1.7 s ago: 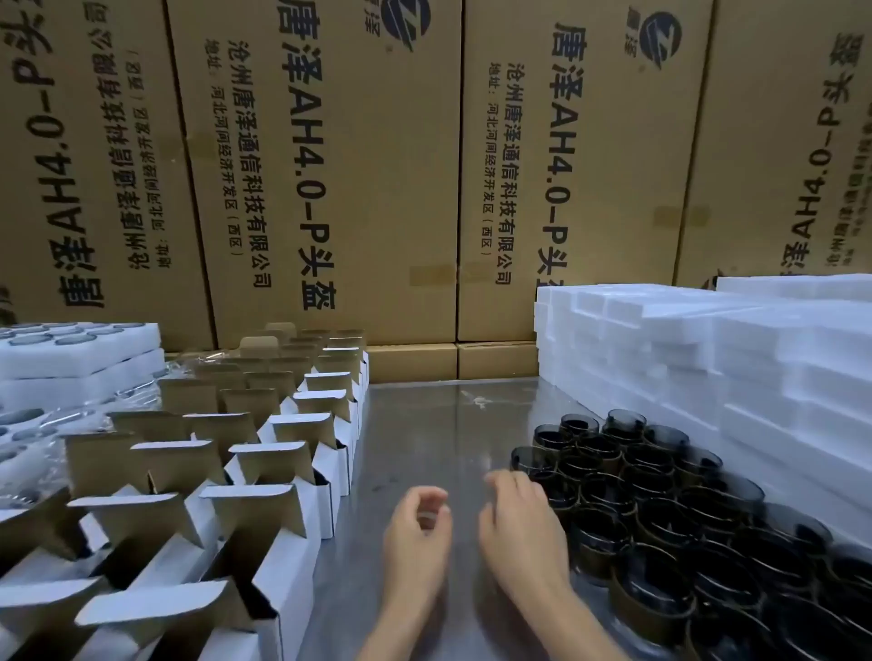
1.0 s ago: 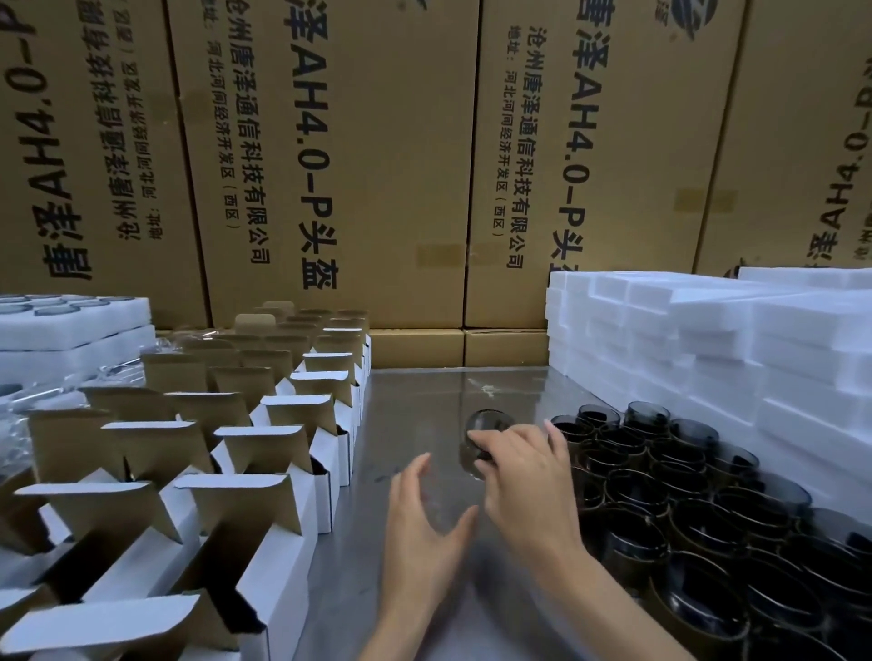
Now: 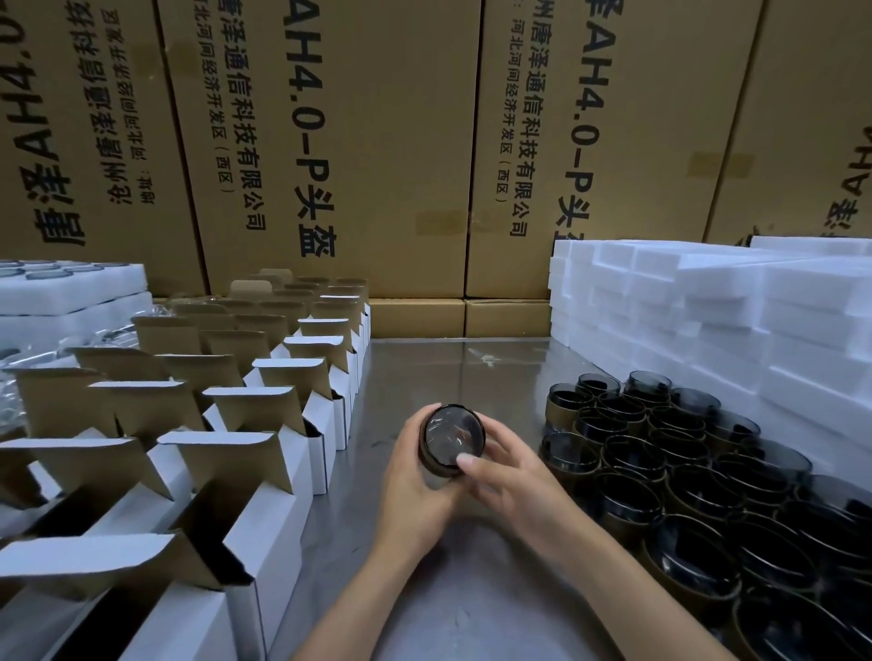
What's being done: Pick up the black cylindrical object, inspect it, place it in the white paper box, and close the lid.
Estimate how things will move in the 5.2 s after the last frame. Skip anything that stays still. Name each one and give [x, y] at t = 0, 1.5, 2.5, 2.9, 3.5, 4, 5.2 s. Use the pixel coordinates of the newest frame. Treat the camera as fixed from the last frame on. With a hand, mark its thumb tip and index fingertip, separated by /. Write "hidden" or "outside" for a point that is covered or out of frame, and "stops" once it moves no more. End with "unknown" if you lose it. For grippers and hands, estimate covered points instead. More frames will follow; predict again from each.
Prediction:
dark glass cup with brown band: [451, 442] [459, 444] [461, 439] [462, 441] [461, 445] [465, 450] [464, 467]
left hand: [475, 475]/[453, 413] [467, 455]/[450, 416] [470, 474]/[441, 425] [460, 471]/[454, 409] [469, 475]/[448, 419] [462, 480]/[456, 418] [462, 494]/[455, 441]
right hand: [456, 465]/[452, 419] [472, 450]/[452, 435] [458, 475]/[472, 408] [455, 474]/[478, 400] [454, 477]/[477, 390] [452, 483]/[473, 398] [461, 504]/[479, 455]

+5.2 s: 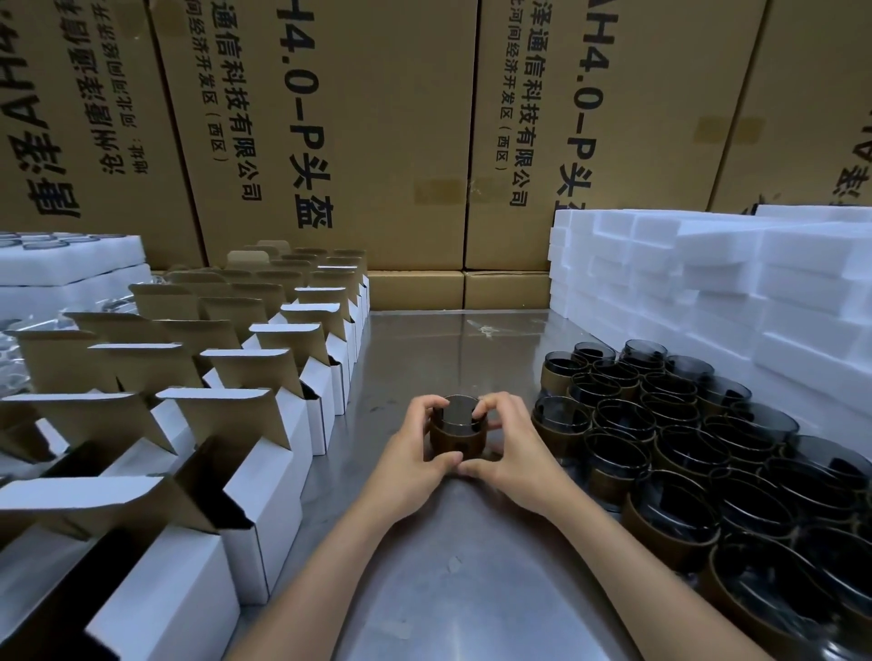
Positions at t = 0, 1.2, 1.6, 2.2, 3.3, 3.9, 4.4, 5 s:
dark glass cup with brown band: [458, 428] [442, 444] [449, 439] [468, 452] [458, 450] stops
white paper box: [116, 586] [118, 601] [404, 330] [464, 357] [450, 350] [449, 344] [457, 393] [457, 400]
right hand: [455, 464]/[473, 417] [192, 460]/[204, 465] [505, 265]/[509, 274] [531, 311]/[527, 316] [485, 328]/[500, 288] [488, 331]/[502, 315] [479, 364]/[469, 360] [485, 343]/[487, 345]

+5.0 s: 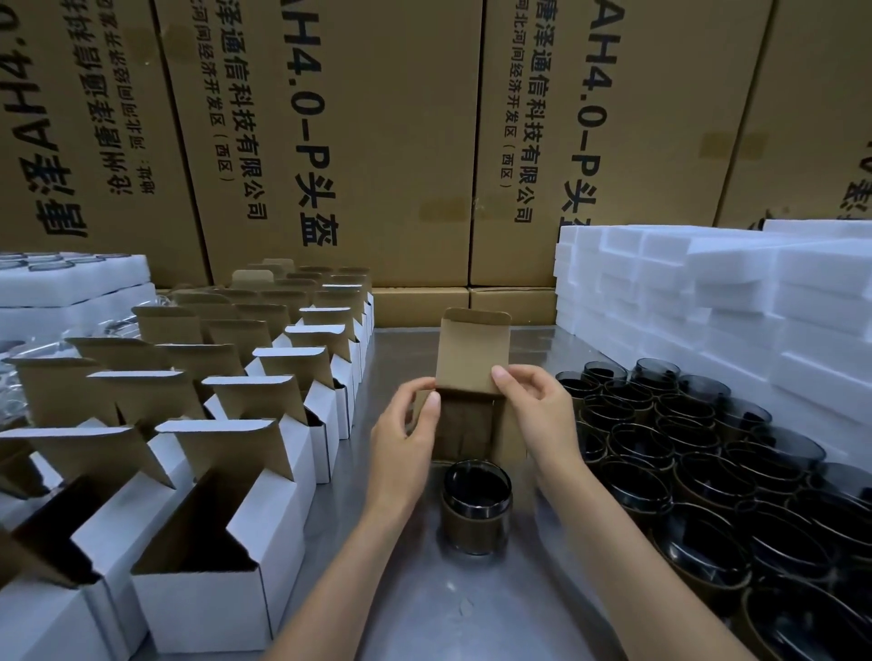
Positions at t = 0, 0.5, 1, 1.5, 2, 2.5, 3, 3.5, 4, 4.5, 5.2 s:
dark glass cup with brown band: [476, 507] [476, 507] [474, 504] [454, 403] [450, 443] [447, 440] hidden hidden hidden hidden hidden
white paper box: [466, 425] [455, 426] [444, 442] [455, 463] [453, 466] [452, 462] [453, 466] [450, 469] [449, 469] [448, 456] [428, 332]
left hand: [434, 392]/[443, 378] [417, 401]/[435, 371] [416, 399]/[413, 364] [409, 390]/[419, 369] [415, 389]/[421, 366] [401, 384]/[418, 365] [419, 417]/[444, 423] [461, 409]/[446, 415] [458, 416]/[455, 414] [470, 445]/[450, 407] [445, 350]/[425, 317]
right hand: [495, 366]/[497, 369] [461, 354]/[480, 368] [460, 494]/[469, 492] [444, 382]/[444, 381] [430, 415]/[429, 429] [508, 386]/[486, 372] [476, 418]/[460, 419] [469, 394]/[456, 419] [460, 401]/[458, 419] [464, 423]/[464, 413] [451, 395]/[444, 394]

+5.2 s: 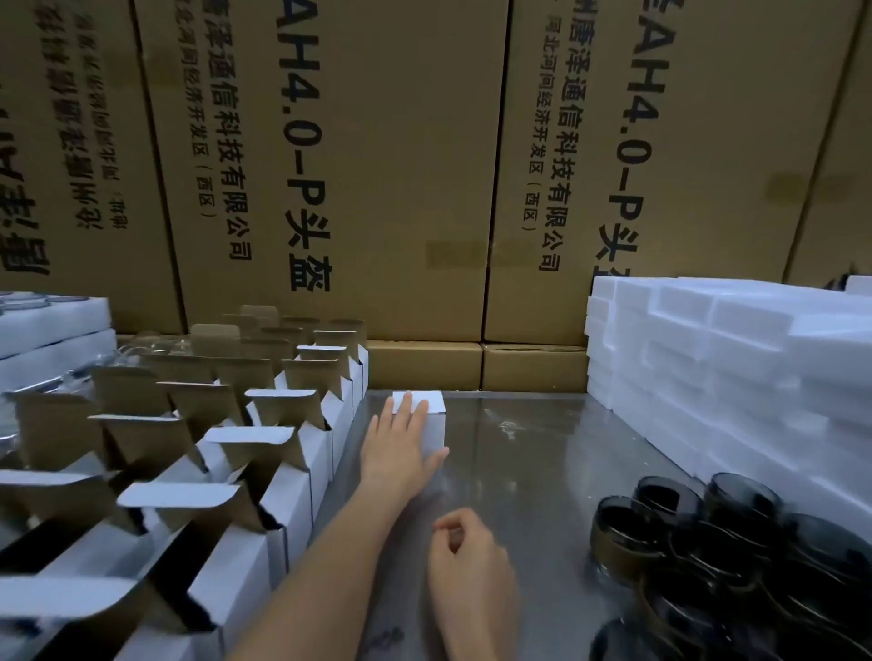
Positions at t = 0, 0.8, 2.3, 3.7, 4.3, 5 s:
white paper box: [421, 423] [403, 383] [376, 424] stops
dark glass cup with brown band: [627, 645] hidden outside outside outside outside
left hand: [444, 441]/[422, 392] [438, 403]/[419, 359] outside outside/[482, 618] outside outside/[436, 594]
right hand: [444, 529]/[434, 527] [430, 502]/[436, 498] outside/[463, 639] outside/[516, 629] outside outside/[463, 623]

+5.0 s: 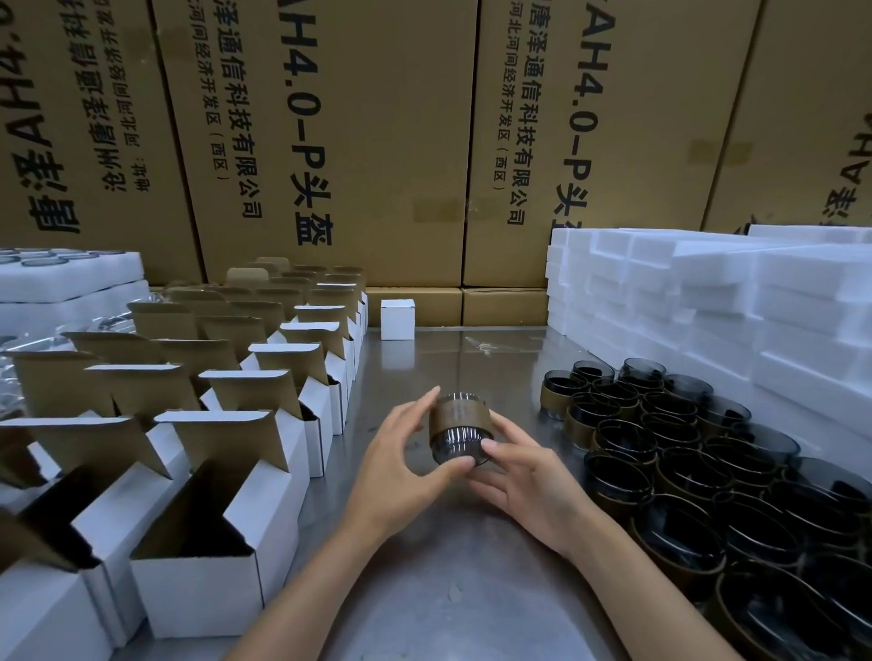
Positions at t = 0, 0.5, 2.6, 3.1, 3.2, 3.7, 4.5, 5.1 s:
dark glass cup with brown band: [461, 429] [473, 433] [465, 469] [457, 481] stops
white paper box: [215, 542] [215, 542] [215, 542] [212, 543] [212, 547] [439, 328] [441, 417] [446, 438]
left hand: [473, 459]/[446, 386] [476, 467]/[454, 391] [436, 475]/[428, 422] unknown
right hand: [471, 456]/[461, 409] [456, 465]/[478, 398] [455, 460]/[475, 412] [200, 574]/[275, 403] [206, 575]/[277, 410] [440, 366]/[494, 282] [494, 386]/[490, 361] [489, 398]/[466, 379]

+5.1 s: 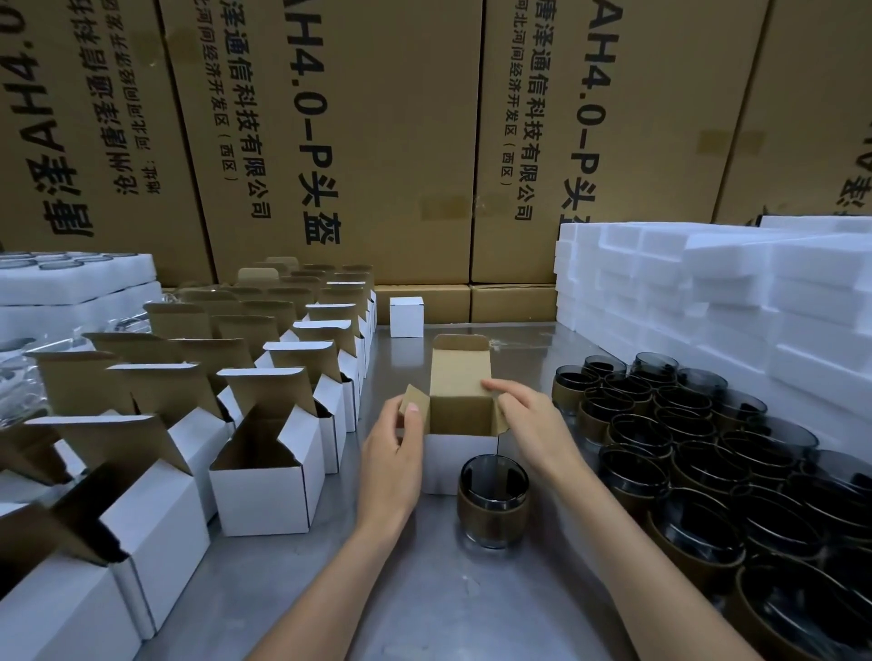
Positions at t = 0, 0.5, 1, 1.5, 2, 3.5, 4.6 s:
dark glass cup with brown band: [493, 502] [493, 502] [478, 413] [452, 411] [456, 422] hidden hidden
white paper box: [459, 433] [456, 430] [454, 445] [454, 439] [457, 440] [457, 454] [467, 350]
left hand: [410, 404]/[420, 396] [457, 436]/[415, 382] [448, 449]/[416, 385] [445, 452]/[426, 387] [383, 395]/[403, 379] [458, 420]/[440, 408] [430, 368]/[429, 353]
right hand: [502, 394]/[478, 375] [461, 420]/[487, 445] [493, 401]/[485, 399] [454, 411]/[452, 411] [514, 385]/[507, 370] [482, 426]/[468, 407] [450, 346]/[470, 327]

